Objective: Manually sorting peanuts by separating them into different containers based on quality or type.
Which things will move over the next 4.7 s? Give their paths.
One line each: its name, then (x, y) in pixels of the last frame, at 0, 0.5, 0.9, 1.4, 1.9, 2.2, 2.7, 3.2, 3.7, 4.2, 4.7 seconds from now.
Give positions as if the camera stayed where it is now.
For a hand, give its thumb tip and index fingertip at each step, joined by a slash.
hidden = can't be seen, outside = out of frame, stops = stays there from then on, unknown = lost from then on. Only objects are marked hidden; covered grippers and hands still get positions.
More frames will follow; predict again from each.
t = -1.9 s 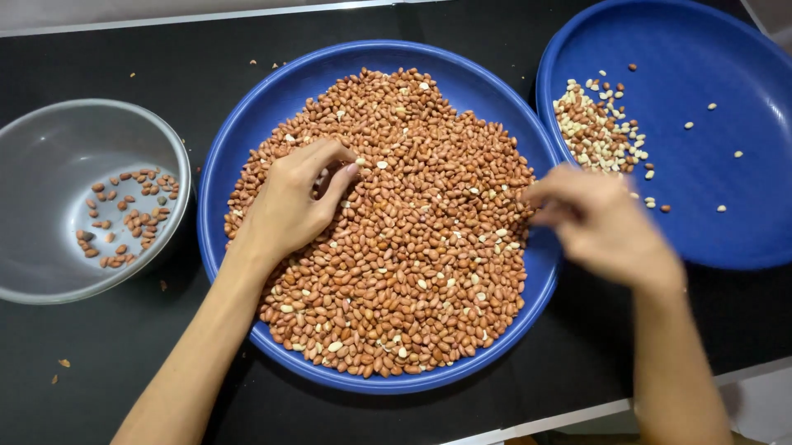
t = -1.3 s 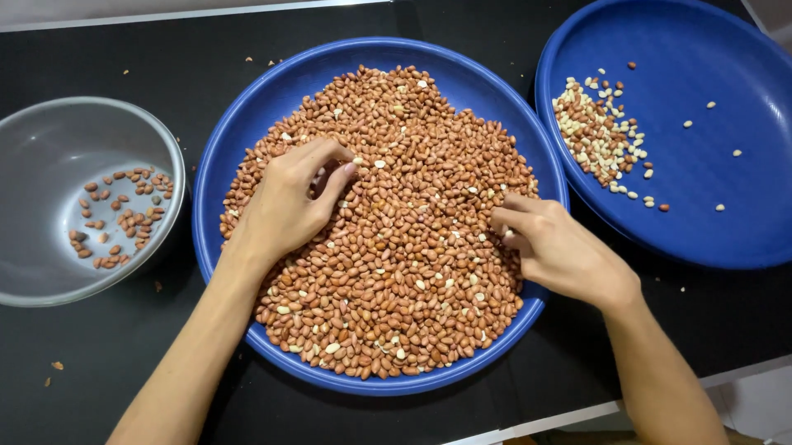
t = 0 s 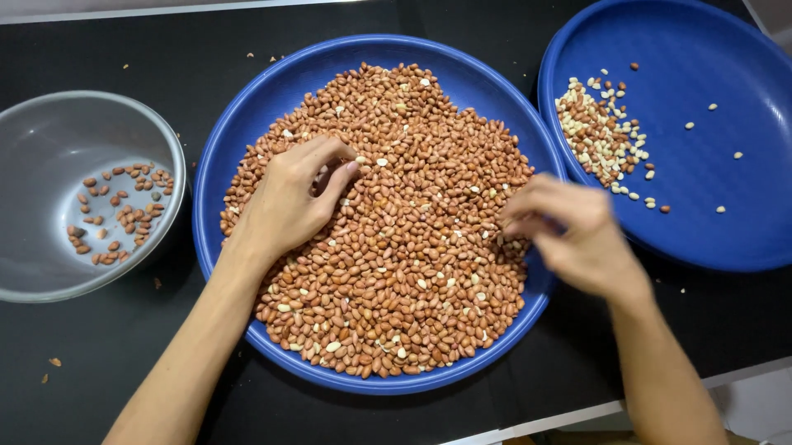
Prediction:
right hand: (507, 223)/(499, 227) (596, 160)/(592, 136) (480, 283)/(464, 275) (508, 273)/(480, 276) (462, 284)/(447, 275) (457, 283)/(448, 286) (630, 144)/(621, 134) (621, 143)/(615, 133) (471, 243)/(457, 242) (463, 247)/(448, 249) (622, 139)/(622, 130)

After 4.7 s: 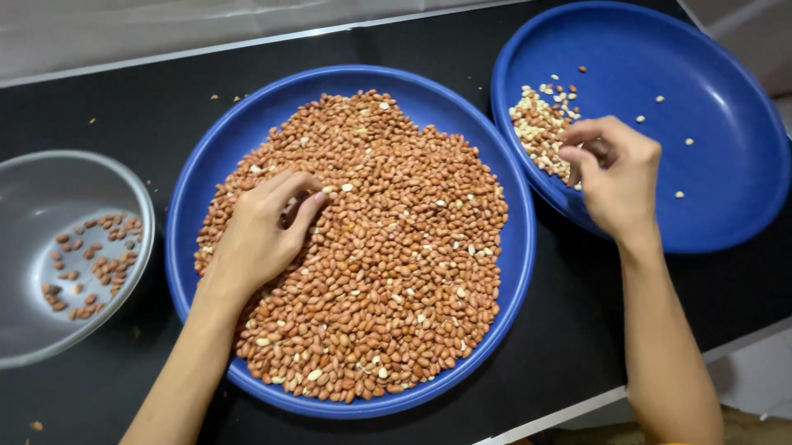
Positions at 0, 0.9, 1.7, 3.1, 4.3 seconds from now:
right hand: (568, 149)/(565, 140) (464, 225)/(459, 223) (460, 300)/(450, 302) (456, 227)/(445, 216) (466, 227)/(454, 226)

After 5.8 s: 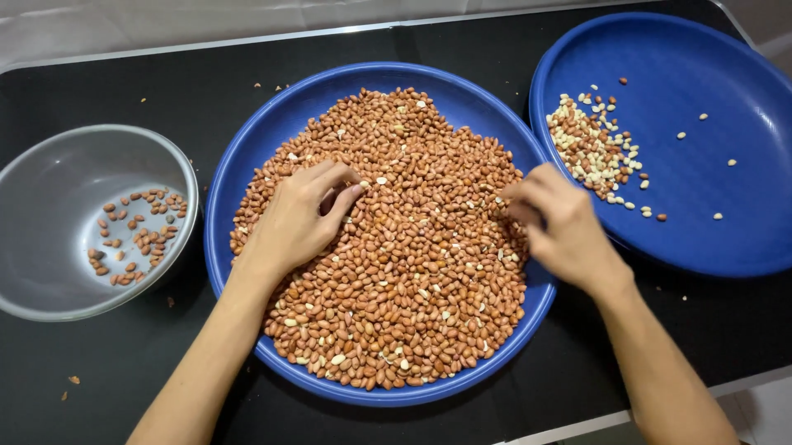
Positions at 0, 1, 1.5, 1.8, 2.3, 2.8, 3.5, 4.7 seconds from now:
pale split peanut: (364, 184) (365, 185) (432, 233) (454, 253) hidden hidden hidden hidden
left hand: (360, 186)/(362, 188) (358, 186)/(365, 186) (411, 243)/(431, 240) (432, 271)/(455, 256) (393, 261)/(430, 251) (437, 263)/(446, 260) (402, 244)/(419, 232) (380, 222)/(389, 211)
right hand: (510, 206)/(502, 204) (500, 267)/(501, 267) (475, 250)/(470, 240) (459, 263)/(455, 260) (614, 155)/(604, 155) (462, 278)/(461, 261) (460, 258)/(465, 254) (472, 248)/(452, 247)

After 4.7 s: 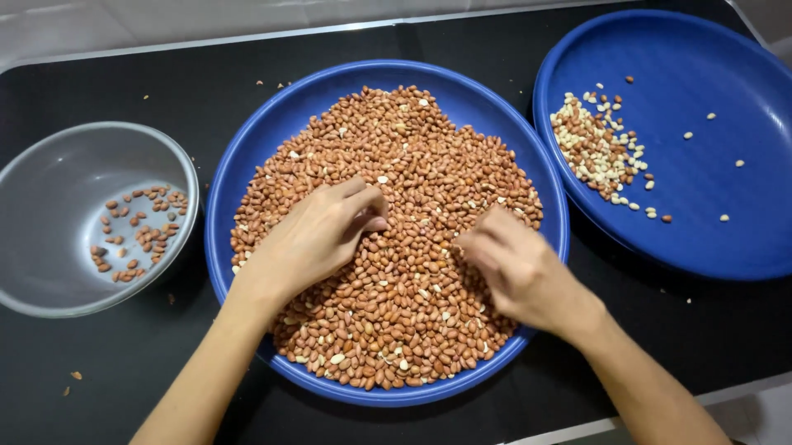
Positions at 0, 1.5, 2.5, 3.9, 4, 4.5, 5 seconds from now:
left hand: (381, 222)/(390, 211) (423, 296)/(427, 280) (384, 209)/(398, 207) (454, 282)/(462, 235) (454, 282)/(450, 258) (445, 324)/(439, 329) (432, 314)/(444, 310)
right hand: (473, 248)/(453, 248) (475, 242)/(468, 247) (614, 154)/(605, 152) (458, 267)/(448, 270) (474, 250)/(469, 256) (628, 151)/(632, 132) (500, 242)/(486, 241)

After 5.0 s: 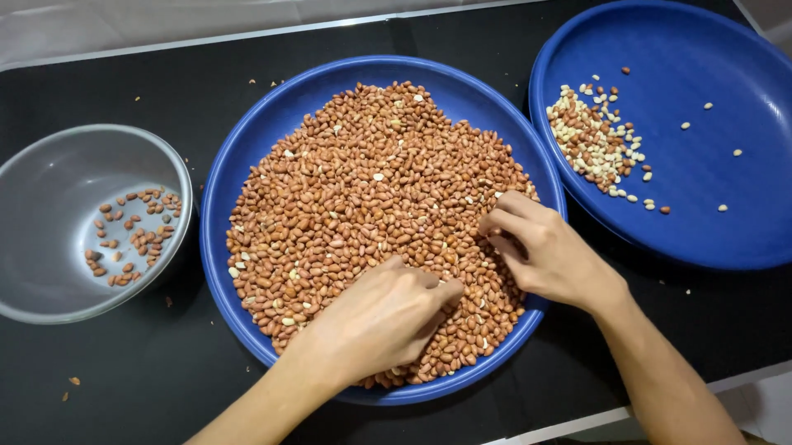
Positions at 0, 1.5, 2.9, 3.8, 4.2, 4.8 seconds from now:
left hand: (430, 311)/(443, 307) (392, 246)/(382, 255) (372, 264)/(399, 255) (405, 262)/(390, 257) (401, 228)/(384, 233) (366, 184)/(331, 154)
right hand: (497, 237)/(484, 237) (522, 239)/(511, 239) (486, 245)/(479, 250) (490, 242)/(481, 239) (639, 141)/(639, 134) (514, 197)/(508, 191)

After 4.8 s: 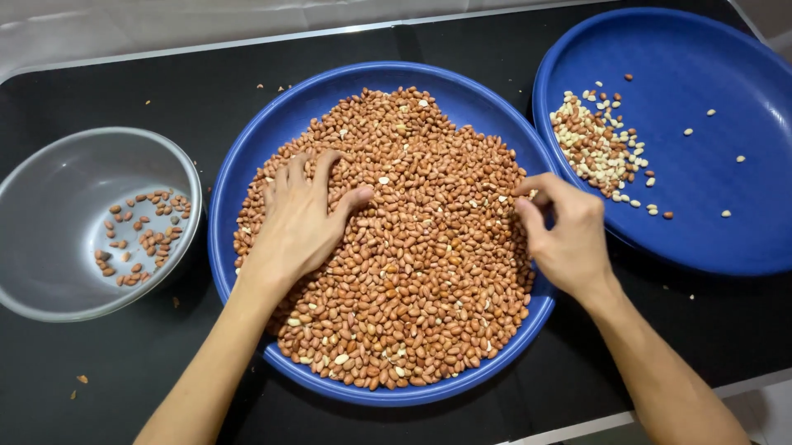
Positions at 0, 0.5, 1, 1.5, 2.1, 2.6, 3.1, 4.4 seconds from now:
handful of red-skinned peanuts: (337, 183) (436, 224) hidden hidden hidden hidden hidden hidden
handful of red-skinned peanuts: hidden hidden (331, 171) (384, 188) hidden hidden hidden hidden
left hand: (373, 186)/(338, 157) (449, 243)/(452, 197) (352, 182)/(338, 151) (374, 198)/(375, 168) (425, 225)/(424, 207) (398, 237)/(417, 225) (387, 237)/(416, 215) (355, 255)/(406, 215)
right hand: (518, 201)/(512, 195) (515, 199)/(510, 195) (513, 201)/(508, 199) (509, 203)/(503, 200) (499, 214)/(486, 208) (499, 220)/(487, 217) (499, 223)/(483, 208) (505, 230)/(502, 232)

